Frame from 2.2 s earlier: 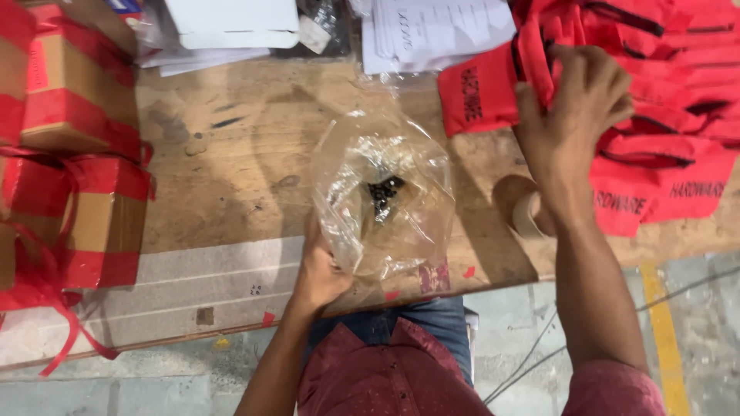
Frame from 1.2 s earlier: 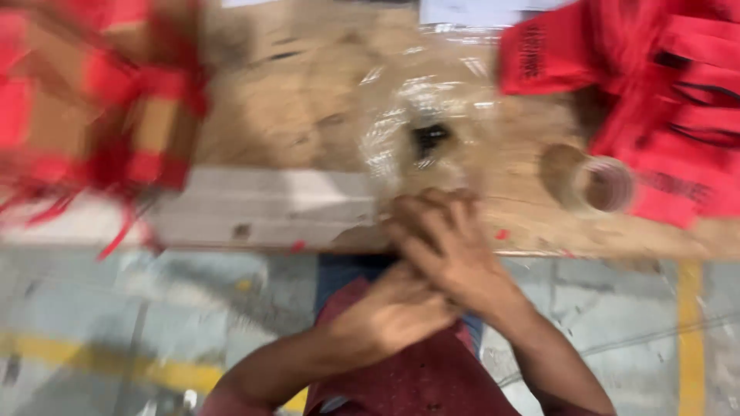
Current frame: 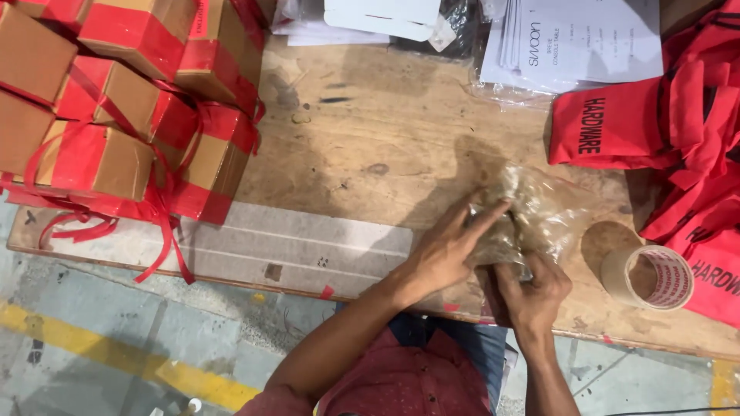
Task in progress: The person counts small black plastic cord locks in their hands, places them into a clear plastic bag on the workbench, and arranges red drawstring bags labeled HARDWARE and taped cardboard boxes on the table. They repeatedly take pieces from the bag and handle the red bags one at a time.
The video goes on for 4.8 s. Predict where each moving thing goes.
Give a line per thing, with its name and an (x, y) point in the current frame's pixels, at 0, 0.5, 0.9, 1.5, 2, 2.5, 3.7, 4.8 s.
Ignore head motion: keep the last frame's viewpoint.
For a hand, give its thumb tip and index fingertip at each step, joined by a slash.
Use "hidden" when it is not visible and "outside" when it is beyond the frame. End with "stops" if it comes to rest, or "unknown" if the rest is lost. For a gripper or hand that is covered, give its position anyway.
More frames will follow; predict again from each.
clear plastic bag of cord locks: (526, 217) (537, 218) (541, 222) (539, 219) (540, 220) (539, 215) (542, 223) (529, 209)
left hand: (481, 251)/(506, 199) (490, 263)/(514, 208) (489, 266)/(517, 212) (486, 267)/(514, 213) (487, 265)/(517, 212) (488, 266)/(515, 210) (490, 267)/(520, 216) (416, 275)/(419, 232)
right hand: (498, 261)/(511, 249) (508, 256)/(518, 249) (512, 258)/(522, 251) (511, 257)/(521, 247) (512, 258)/(521, 251) (512, 260)/(521, 243) (516, 262)/(524, 251) (517, 252)/(534, 249)

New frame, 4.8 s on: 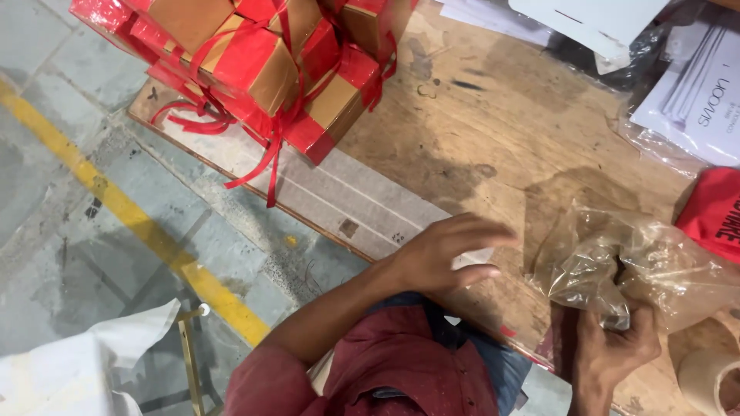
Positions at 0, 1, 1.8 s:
clear plastic bag of cord locks: (630, 263) (621, 273) (644, 279)
left hand: (493, 281)/(518, 242) (408, 312)/(417, 285) (411, 308)/(417, 291)
right hand: (591, 298)/(609, 303) (590, 308)/(607, 315) (590, 341)/(657, 340)

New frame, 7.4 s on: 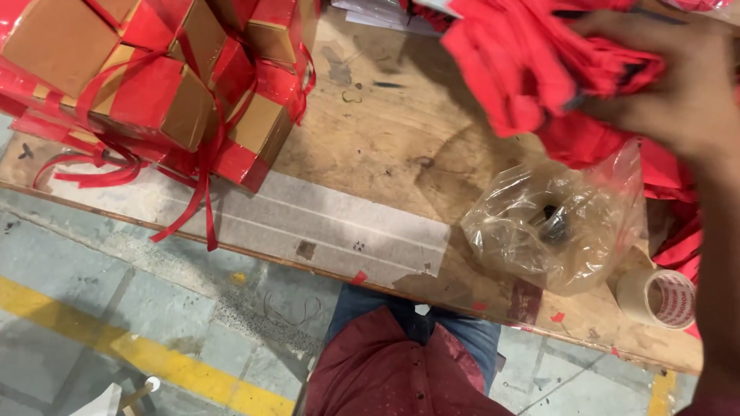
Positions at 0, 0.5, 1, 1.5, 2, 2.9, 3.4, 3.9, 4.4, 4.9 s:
clear plastic bag of cord locks: (555, 222) (555, 222) (555, 222) (555, 222) (548, 256) (537, 242) (544, 244) (551, 243) (563, 251) (563, 251)
bundle of red HARDWARE bags: (543, 67) (604, 77) (594, 58) (565, 133) stops
handful of black cord locks: hidden hidden hidden hidden hidden hidden (543, 251) (548, 248) (516, 235) (474, 226)
right hand: (585, 103)/(582, 26) (640, 123)/(618, 66) (546, 116)/(606, 35) (602, 81)/(605, 62) (571, 273)/(557, 265) (522, 231)/(526, 225) (556, 235)/(541, 231) (560, 239)/(549, 238) (534, 226)/(507, 229) (494, 220)/(470, 222)

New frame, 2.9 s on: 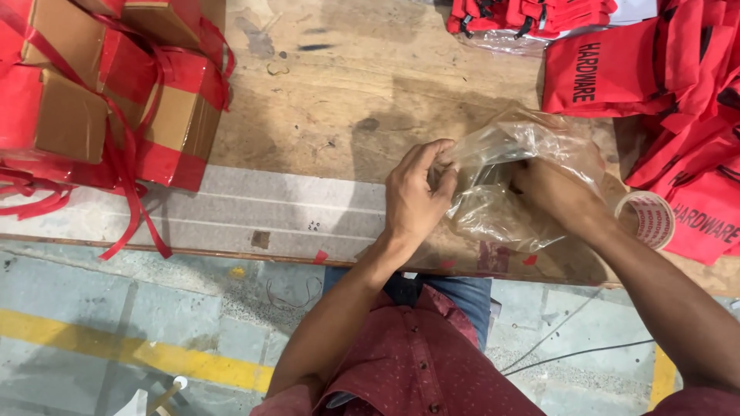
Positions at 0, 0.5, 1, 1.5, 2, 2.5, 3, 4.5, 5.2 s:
clear plastic bag of cord locks: (526, 179) (533, 180) (535, 178) (549, 184) stops
handful of black cord locks: hidden (534, 188) (534, 183) (474, 177) (435, 176) (449, 183) (464, 191) hidden (477, 199)
small cluster of black cord locks: hidden hidden hidden hidden (404, 223) (404, 224) (408, 225) (420, 229) (418, 225)
left hand: (452, 167)/(449, 140) (465, 177)/(457, 153) (463, 188)/(448, 142) (397, 211)/(422, 179) (373, 202)/(406, 174) (368, 203)/(403, 173) (365, 204)/(406, 172) (380, 209)/(424, 187) (378, 207)/(421, 180)
right hand: (511, 170)/(516, 162) (545, 167)/(528, 166) (546, 172)/(533, 172) (492, 163)/(463, 173) (454, 166)/(431, 173) (414, 197)/(405, 200) (474, 172)/(459, 204) (440, 217)/(421, 192) (485, 193)/(466, 176)

